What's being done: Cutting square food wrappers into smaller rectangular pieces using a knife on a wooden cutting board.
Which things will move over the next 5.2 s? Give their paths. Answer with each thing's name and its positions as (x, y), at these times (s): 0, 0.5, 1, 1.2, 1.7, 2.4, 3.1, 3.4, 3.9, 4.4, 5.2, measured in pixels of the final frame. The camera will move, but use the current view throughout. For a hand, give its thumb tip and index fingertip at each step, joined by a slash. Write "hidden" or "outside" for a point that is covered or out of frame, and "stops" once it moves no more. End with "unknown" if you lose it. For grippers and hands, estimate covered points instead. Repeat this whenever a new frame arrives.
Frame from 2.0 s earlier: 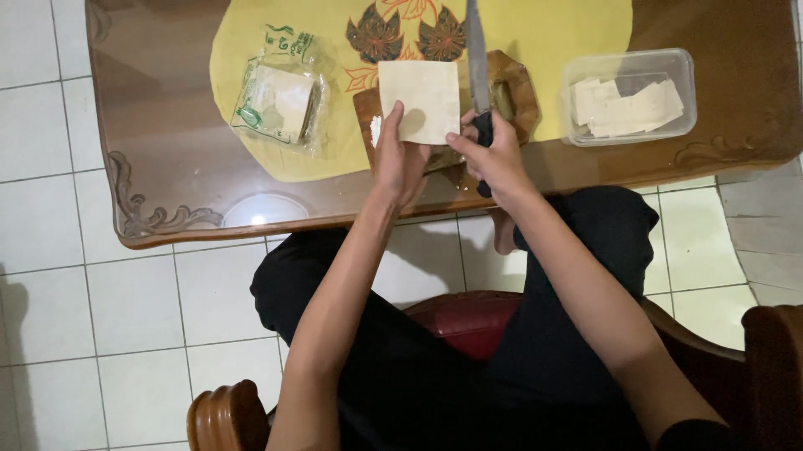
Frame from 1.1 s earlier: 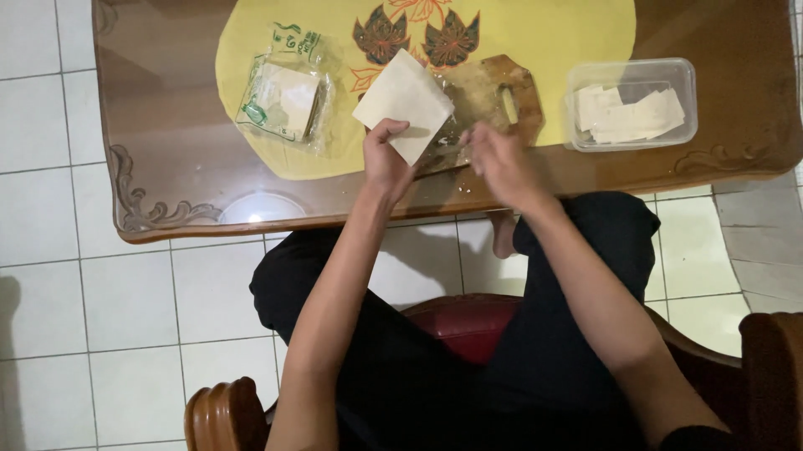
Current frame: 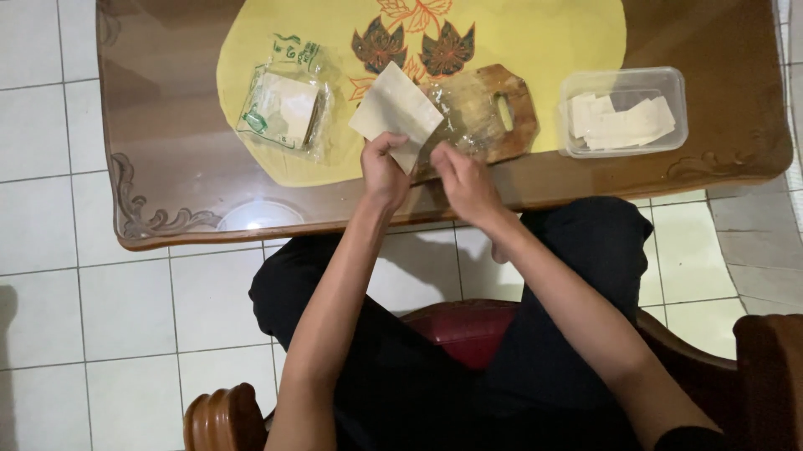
black-handled kitchen knife: (423, 133) (423, 142) (429, 140) (430, 137) (414, 147) (413, 144) (418, 140) (427, 139) (434, 133) (424, 135) (440, 125)
right hand: (437, 155)/(433, 166) (432, 151)/(431, 168) (435, 150)/(435, 167) (436, 149)/(432, 170) (425, 164)/(426, 176) (424, 161)/(428, 176) (428, 155)/(432, 171) (434, 151)/(434, 169) (442, 142)/(436, 165) (436, 154)/(437, 166) (449, 136)/(446, 152)

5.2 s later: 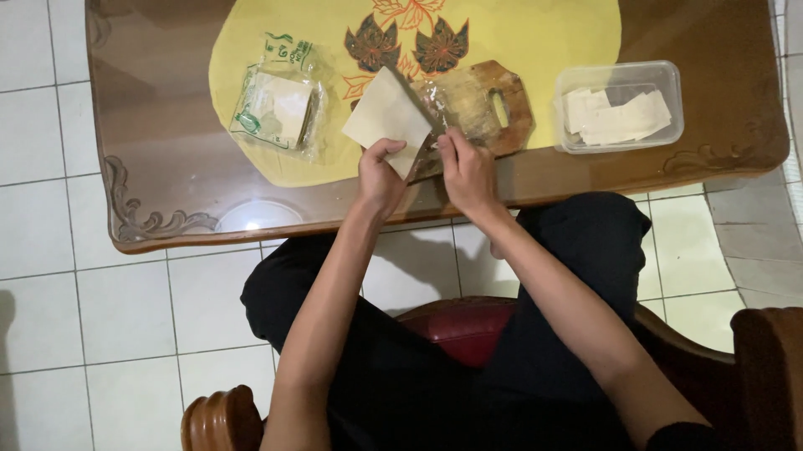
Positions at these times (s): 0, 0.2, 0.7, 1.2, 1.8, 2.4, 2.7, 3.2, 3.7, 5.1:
square pale food wrapper: (388, 120) (392, 122) (391, 124) (388, 123) (388, 126) (389, 129) (387, 131) (392, 131) (392, 132) (427, 129)
black-handled kitchen knife: (433, 125) (434, 126) (437, 124) (438, 127) (426, 134) (426, 139) (430, 138) (431, 144) (431, 146) (502, 140)
left hand: (406, 145)/(408, 128) (408, 145)/(410, 132) (406, 148)/(411, 129) (403, 140)/(396, 126) (389, 146)/(389, 136) (393, 145)/(394, 137) (391, 144)/(393, 136) (397, 145)/(392, 125) (395, 146)/(387, 118) (339, 130)/(399, 88)
right hand: (442, 136)/(440, 152) (436, 142)/(436, 153) (444, 132)/(445, 152) (452, 138)/(441, 157) (438, 145)/(432, 164) (432, 153)/(430, 167) (440, 145)/(437, 162) (439, 154)/(433, 166) (439, 158)/(430, 176) (461, 150)/(473, 154)

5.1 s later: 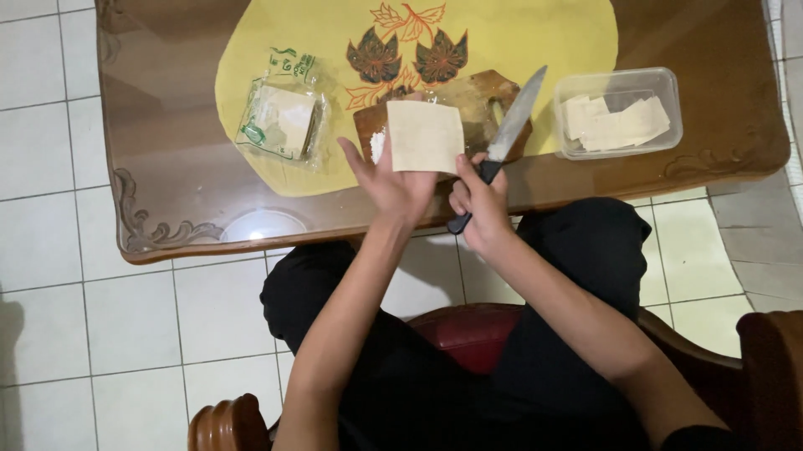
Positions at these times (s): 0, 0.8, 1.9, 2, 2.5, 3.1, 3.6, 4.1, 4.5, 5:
square pale food wrapper: (425, 137) (425, 134) (398, 122) (389, 123) (391, 122) (396, 120) (400, 123) (394, 127) (398, 139) (400, 135)
black-handled kitchen knife: (499, 147) (447, 142) (423, 143) (411, 159) (423, 134) (429, 132) (409, 152) (430, 129) (416, 159) (432, 144)
left hand: (339, 139)/(397, 98) (418, 137)/(431, 114) (398, 147)/(401, 131) (391, 149)/(399, 133) (393, 150)/(403, 135) (396, 142)/(407, 126) (398, 147)/(407, 135) (395, 145)/(405, 125) (396, 149)/(399, 129) (387, 126)/(392, 99)
right hand: (460, 157)/(472, 161) (445, 167)/(443, 181) (433, 159)/(431, 174) (425, 175)/(432, 193) (433, 153)/(435, 170) (436, 149)/(438, 164) (426, 168)/(428, 179) (439, 143)/(436, 156) (431, 172)/(433, 188) (443, 155)/(441, 174)

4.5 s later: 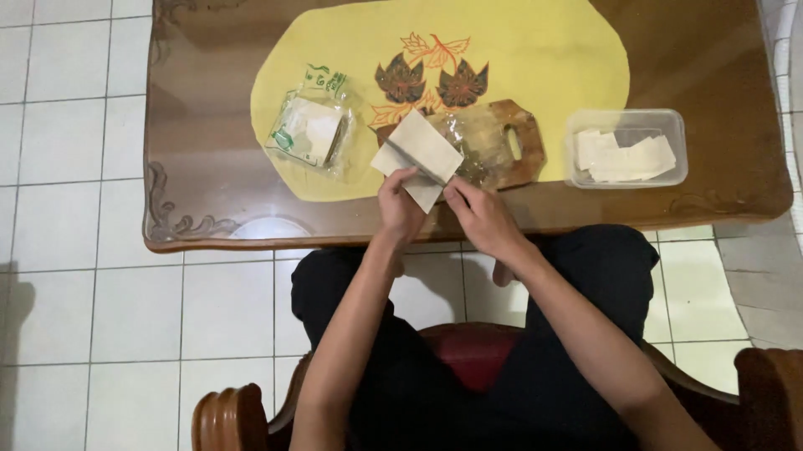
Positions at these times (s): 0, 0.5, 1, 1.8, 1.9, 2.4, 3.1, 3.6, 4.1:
square pale food wrapper: (417, 158) (420, 153) (438, 152) (431, 155) (431, 156) (427, 151) stops
black-handled kitchen knife: (434, 177) (450, 165) (472, 150) (474, 152) (456, 170) (447, 169) (446, 176) (452, 162) (445, 177)
left hand: (414, 166)/(419, 148) (410, 144)/(416, 120) (440, 136)/(447, 123) (431, 135)/(431, 119) (425, 163)/(423, 152) (421, 153)/(416, 140) (417, 164)/(423, 147) (419, 161)/(427, 142) (432, 167)/(431, 140)
right hand: (448, 190)/(447, 205) (460, 176)/(456, 194) (486, 160)/(473, 190) (491, 168)/(474, 198) (474, 180)/(461, 206) (468, 178)/(456, 205) (458, 186)/(456, 208) (465, 176)/(465, 193) (457, 188)/(457, 207)

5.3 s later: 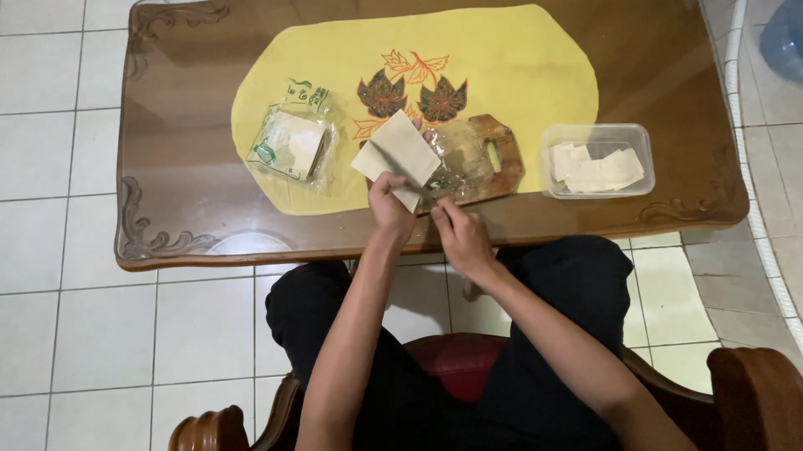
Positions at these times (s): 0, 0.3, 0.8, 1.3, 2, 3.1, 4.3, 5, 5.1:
black-handled kitchen knife: (419, 189) (432, 178) (417, 189) (431, 170) (436, 168) (443, 160) (415, 185) (424, 171) (434, 163)
right hand: (434, 208)/(433, 219) (444, 194)/(440, 211) (433, 203)/(434, 218) (446, 188)/(442, 199) (446, 185)/(440, 197) (453, 176)/(446, 193) (430, 200)/(431, 214) (434, 188)/(439, 195) (442, 179)/(441, 188)

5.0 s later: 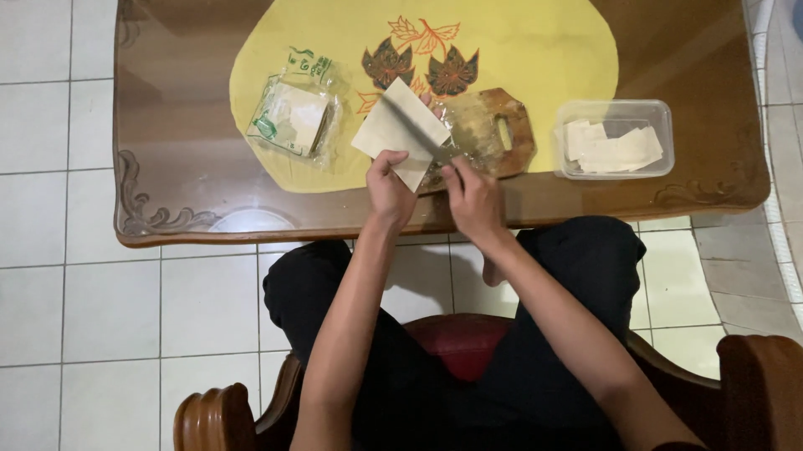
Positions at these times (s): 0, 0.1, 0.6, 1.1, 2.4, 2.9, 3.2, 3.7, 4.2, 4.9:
black-handled kitchen knife: (433, 149) (444, 141) (430, 156) (446, 142) (450, 145) (427, 158) (423, 160) (449, 139) (429, 152) (443, 149)
left hand: (406, 154)/(413, 133) (405, 153)/(414, 133) (406, 158)/(412, 140) (404, 156)/(411, 140) (416, 149)/(415, 133) (408, 154)/(402, 136) (403, 159)/(400, 146) (410, 152)/(406, 139) (407, 160)/(405, 147) (406, 157)/(402, 140)
right hand: (443, 168)/(448, 174) (451, 158)/(450, 168) (445, 169)/(441, 188) (453, 158)/(452, 176) (460, 167)/(460, 186) (446, 178)/(444, 197) (438, 180)/(442, 195) (458, 155)/(449, 173) (448, 173)/(438, 194) (461, 162)/(443, 187)

